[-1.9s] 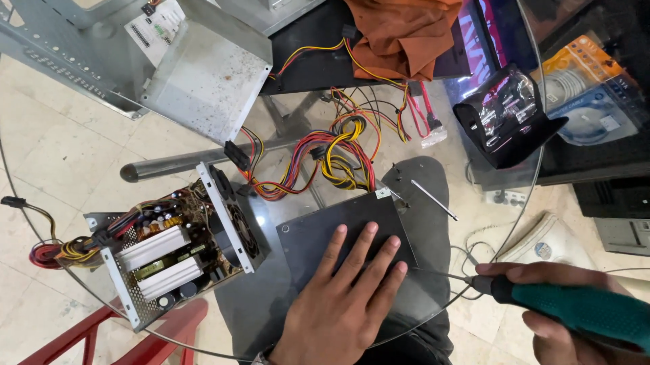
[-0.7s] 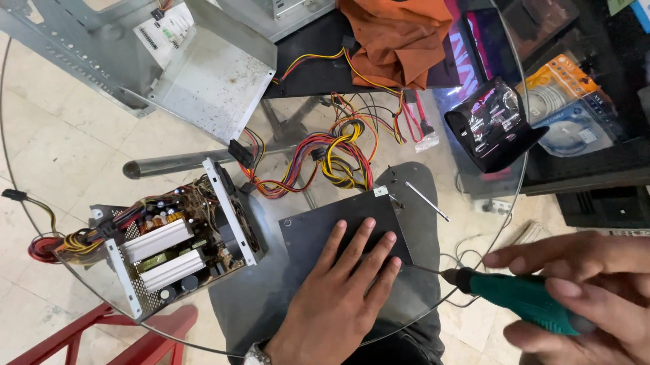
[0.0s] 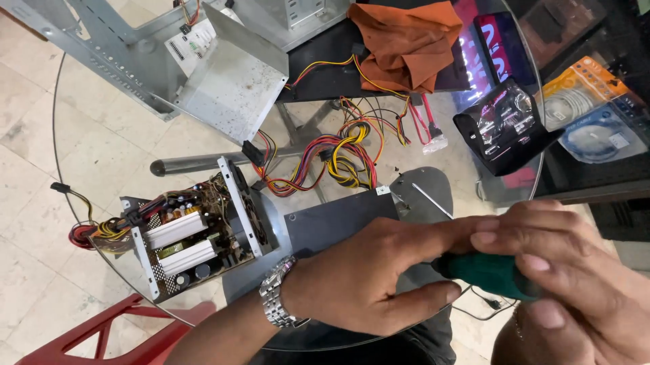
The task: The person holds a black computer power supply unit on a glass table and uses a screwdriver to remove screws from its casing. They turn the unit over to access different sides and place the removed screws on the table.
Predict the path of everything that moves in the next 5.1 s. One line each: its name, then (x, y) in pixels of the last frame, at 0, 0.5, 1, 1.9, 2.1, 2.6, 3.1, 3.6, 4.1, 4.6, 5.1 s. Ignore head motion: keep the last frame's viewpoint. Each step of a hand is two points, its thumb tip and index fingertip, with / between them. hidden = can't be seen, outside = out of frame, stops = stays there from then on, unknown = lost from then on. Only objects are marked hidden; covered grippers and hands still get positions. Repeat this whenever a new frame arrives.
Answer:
green and black screwdriver: (479, 272) (479, 277) (487, 298) (490, 270) (488, 276) (488, 277) (551, 257) (590, 279) (608, 289) (600, 279) (640, 267)
black power supply unit with coloured cables: (340, 228) (340, 228) (340, 228) (340, 228) (340, 228) (340, 228) (340, 228) (340, 228) (340, 228) (340, 228) (353, 233)
left hand: (457, 293)/(493, 224) (470, 301)/(475, 260) (478, 312)/(470, 279) (464, 290)/(475, 257) (464, 301)/(463, 270) (470, 299)/(459, 264) (394, 263)/(392, 272) (403, 262)/(409, 277) (407, 230)/(417, 239) (399, 156)/(404, 160) (427, 275)/(375, 180)
right hand: (550, 313)/(528, 259) (509, 315)/(531, 273) (507, 319)/(522, 279) (539, 298)/(542, 260) (503, 302)/(543, 261) (459, 301)/(542, 262) (567, 283)/(638, 229) (606, 300)/outside (621, 311)/outside (605, 291)/outside outside

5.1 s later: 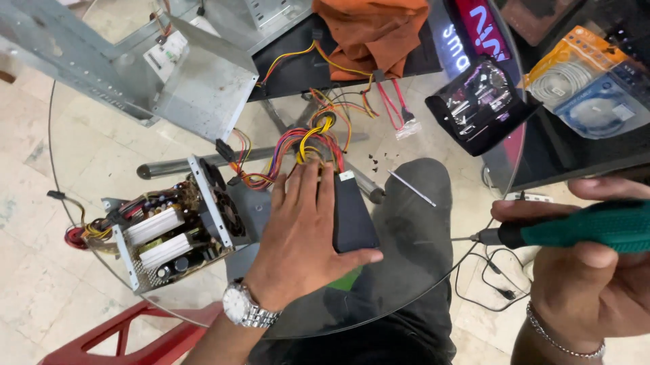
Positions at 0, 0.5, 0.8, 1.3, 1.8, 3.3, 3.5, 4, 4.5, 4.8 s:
green and black screwdriver: (569, 230) (432, 198) (422, 195) (442, 206) (394, 208) (373, 192) (367, 188) (375, 188) (385, 193) (392, 193)
black power supply unit with coloured cables: (323, 221) (326, 262) (329, 265) (325, 266) (324, 265) stops
left hand: (384, 256)/(327, 165) (372, 307)/(337, 203) (372, 308)/(336, 204) (371, 308)/(333, 204) (371, 309)/(334, 203) (350, 228)/(370, 163) (366, 224)/(381, 187) (375, 224)/(368, 172) (362, 218)/(358, 177) (360, 214)/(359, 190)
right hand: (603, 243)/(590, 201) (451, 214)/(495, 168) (435, 209)/(472, 163) (434, 218)/(456, 165) (396, 223)/(418, 179) (413, 203)/(394, 172) (387, 201)/(395, 158) (401, 206)/(420, 161) (373, 226)/(417, 159) (427, 185)/(375, 182)

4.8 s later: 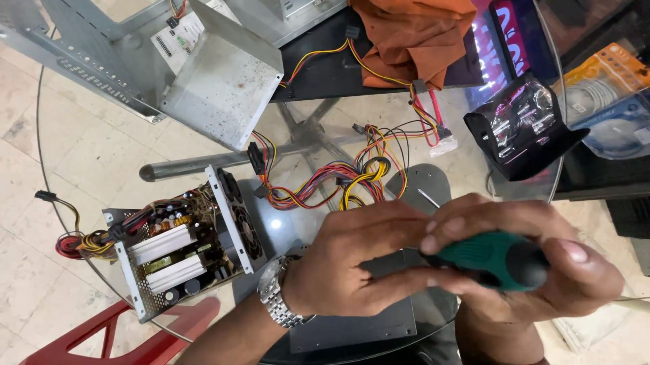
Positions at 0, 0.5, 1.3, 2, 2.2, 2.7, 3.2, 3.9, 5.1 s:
green and black screwdriver: (482, 257) (477, 255) (493, 241) (500, 214) (509, 207) (509, 193) (500, 238) (495, 246) (598, 168)
left hand: (439, 277)/(435, 244) (420, 256)/(420, 247) (395, 252)/(413, 234) (402, 247)/(397, 248) (403, 249)/(393, 246) (403, 251)/(391, 244) (395, 253)/(396, 245) (396, 254)/(394, 249) (381, 246)/(393, 251)
right hand: (539, 259)/(452, 235) (461, 275)/(530, 248) (480, 262)/(590, 218) (495, 240)/(602, 194) (515, 224)/(596, 165) (525, 216)/(594, 150) (501, 258)/(630, 217) (487, 275)/(578, 225) (642, 180)/outside

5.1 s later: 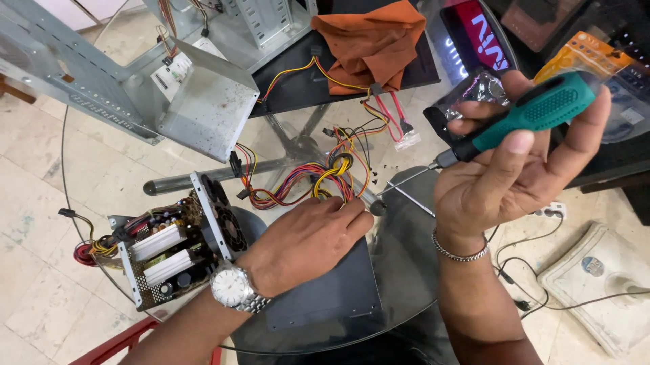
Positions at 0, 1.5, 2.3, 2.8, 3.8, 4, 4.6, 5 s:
green and black screwdriver: (498, 130) (487, 117) (235, 249) (220, 256) (163, 263) (183, 268) (216, 232) (228, 257)
black power supply unit with coloured cables: (321, 276) (321, 276) (311, 281) (303, 282) stops
left hand: (344, 227)/(354, 230) (340, 268)/(321, 231) (306, 333)/(236, 251) (297, 333)/(236, 248) (244, 353)/(184, 267) (169, 314)/(154, 230) (230, 258)/(227, 220) (230, 276)/(228, 240)
right hand: (525, 133)/(598, 98) (510, 108)/(595, 73) (262, 254)/(238, 230) (251, 253)/(183, 254) (183, 276)/(157, 235) (189, 324)/(171, 247) (216, 257)/(199, 199) (212, 294)/(211, 234)

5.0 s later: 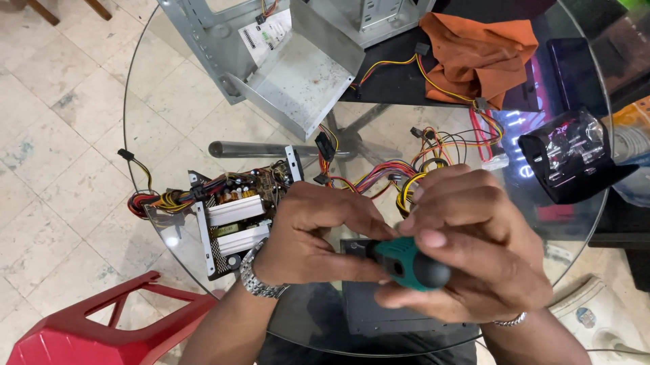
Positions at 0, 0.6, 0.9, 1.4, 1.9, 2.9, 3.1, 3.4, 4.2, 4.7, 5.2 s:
green and black screwdriver: (404, 262) (387, 242) (383, 246) (381, 252) (387, 251) (380, 242) (392, 243) (395, 237) (389, 253) (412, 227) (543, 208)
left hand: (387, 280)/(385, 239) (369, 265)/(365, 212) (375, 274)/(366, 218) (375, 275)/(359, 232) (374, 277)/(369, 232) (385, 280)/(353, 238) (376, 268)/(377, 229) (381, 264)/(375, 231) (376, 283)/(361, 238) (382, 282)/(377, 230) (355, 256)/(351, 252)
right hand: (380, 298)/(428, 238) (393, 270)/(406, 221) (389, 274)/(411, 226) (387, 294)/(396, 239) (378, 279)/(399, 217) (362, 303)/(405, 213) (390, 265)/(411, 214) (391, 264)/(418, 212) (367, 291)/(413, 225) (408, 252)/(461, 182) (542, 229)/outside

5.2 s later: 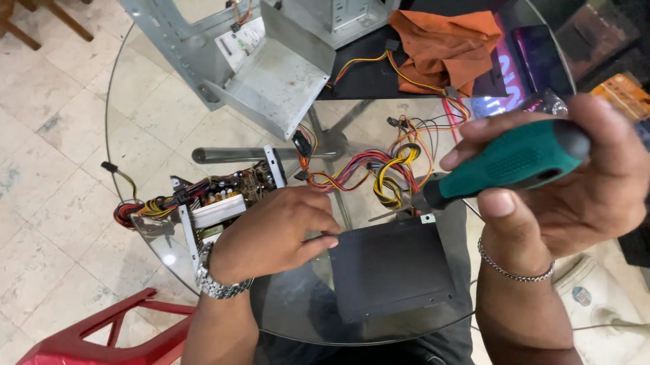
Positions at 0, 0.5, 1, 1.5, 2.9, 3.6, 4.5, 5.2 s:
green and black screwdriver: (493, 168) (594, 282) (596, 291) (615, 298) (522, 317) (468, 335) (447, 332) (419, 364)
black power supply unit with coloured cables: (391, 269) (391, 269) (391, 269) (391, 269) (407, 257) (396, 255) (393, 263) (393, 263)
left hand: (339, 242)/(335, 239) (339, 235)/(322, 250) (325, 242)/(326, 250) (418, 210)/(399, 212) (392, 313)/(388, 243) (388, 310)/(377, 242) (385, 345)/(367, 266) outside/(403, 333)
right hand: (495, 189)/(587, 100) (628, 294)/outside (628, 300)/outside (643, 309)/outside (525, 283)/(466, 294) (532, 348)/(471, 317) (498, 327)/(441, 318) outside/(437, 345)

